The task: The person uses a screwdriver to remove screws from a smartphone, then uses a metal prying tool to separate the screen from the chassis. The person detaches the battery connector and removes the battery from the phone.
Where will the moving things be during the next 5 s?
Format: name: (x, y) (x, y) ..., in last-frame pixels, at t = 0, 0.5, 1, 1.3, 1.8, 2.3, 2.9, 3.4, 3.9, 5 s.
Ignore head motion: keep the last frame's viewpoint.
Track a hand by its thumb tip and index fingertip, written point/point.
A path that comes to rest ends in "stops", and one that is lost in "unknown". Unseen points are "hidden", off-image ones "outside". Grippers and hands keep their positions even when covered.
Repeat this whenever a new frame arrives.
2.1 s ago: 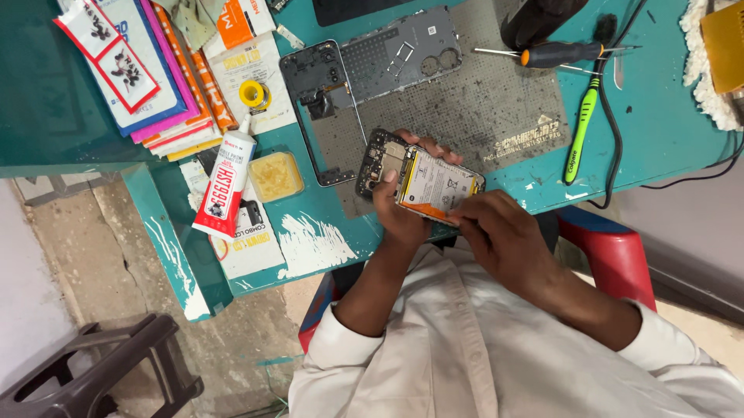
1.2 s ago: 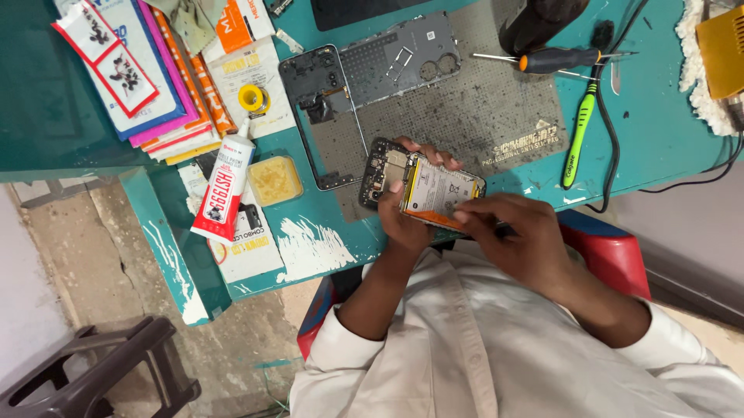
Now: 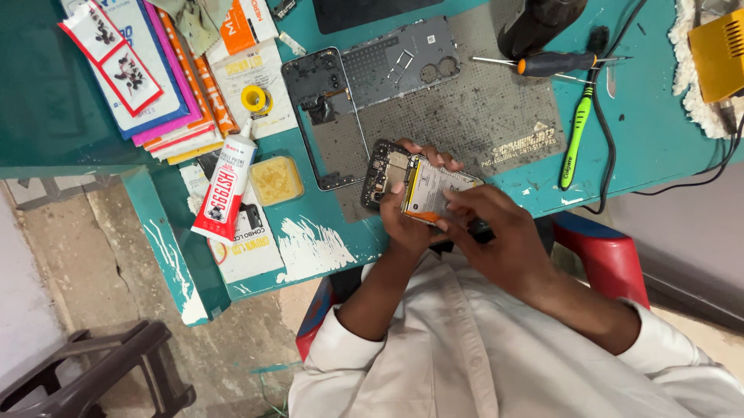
opened smartphone chassis with battery: (423, 188) (422, 188) (423, 188) (424, 190) (429, 177) (439, 163) (445, 172) (445, 160) (442, 171) (459, 190)
left hand: (400, 188)/(416, 151) (399, 188)/(415, 151) (399, 184)/(419, 148) (402, 185)/(420, 150) (416, 167)/(443, 132) (424, 157)/(444, 126) (434, 166)/(455, 132) (438, 158)/(442, 119) (439, 173)/(433, 128) (451, 196)/(460, 148)
right hand: (447, 229)/(450, 207) (444, 224)/(448, 216) (437, 237)/(446, 215) (435, 240)/(451, 226) (442, 230)/(451, 224) (442, 216)/(462, 209) (445, 224)/(464, 223) (458, 213)/(475, 205) (459, 217)/(477, 210) (461, 240)/(487, 237)

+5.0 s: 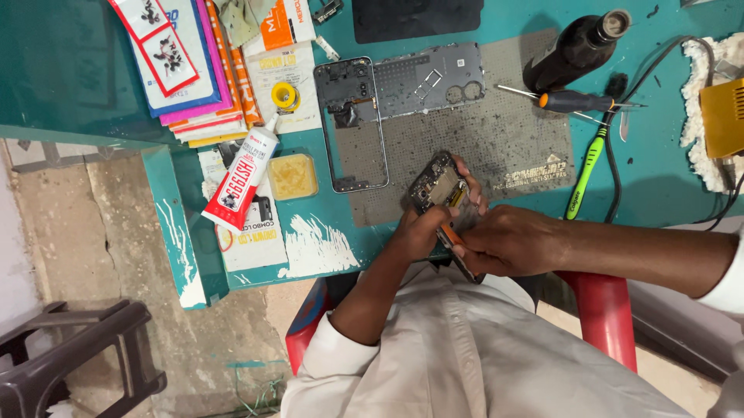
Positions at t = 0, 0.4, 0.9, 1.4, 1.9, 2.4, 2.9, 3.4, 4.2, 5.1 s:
opened smartphone chassis with battery: (460, 212) (453, 211) (458, 208) (468, 179) (473, 180) (462, 220) (459, 222) (455, 222) (433, 215) (413, 209)
left hand: (453, 217)/(466, 173) (446, 210)/(454, 171) (451, 212)/(464, 169) (463, 188)/(473, 140) (474, 176)/(477, 131) (450, 209)/(463, 175) (449, 239)/(459, 178) (445, 242)/(449, 179) (376, 186)/(422, 165) (348, 183)/(400, 160)
right hand: (457, 259)/(481, 259) (453, 263)/(468, 239) (456, 260)/(479, 263) (474, 227)/(498, 226) (480, 229)/(504, 228) (470, 263)/(496, 259) (468, 264)/(485, 261) (462, 265)/(484, 264) (532, 161)/(543, 160) (469, 229)/(468, 210)

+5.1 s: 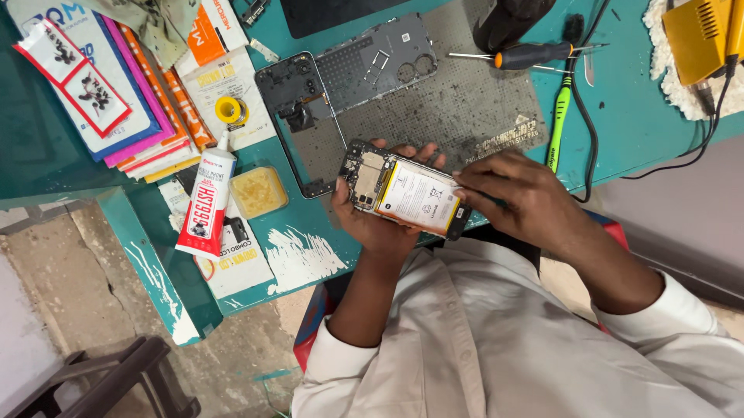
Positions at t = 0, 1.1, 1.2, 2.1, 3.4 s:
opened smartphone chassis with battery: (406, 190) (406, 198) (406, 197) (403, 202) (407, 210)
left hand: (336, 177)/(383, 144) (336, 182)/(385, 151) (337, 181)/(386, 150) (329, 177)/(381, 150) (343, 190)/(393, 166)
right hand: (465, 199)/(460, 181) (455, 208)/(459, 181) (461, 203)/(459, 188) (461, 201)/(455, 189) (434, 187)/(438, 178)

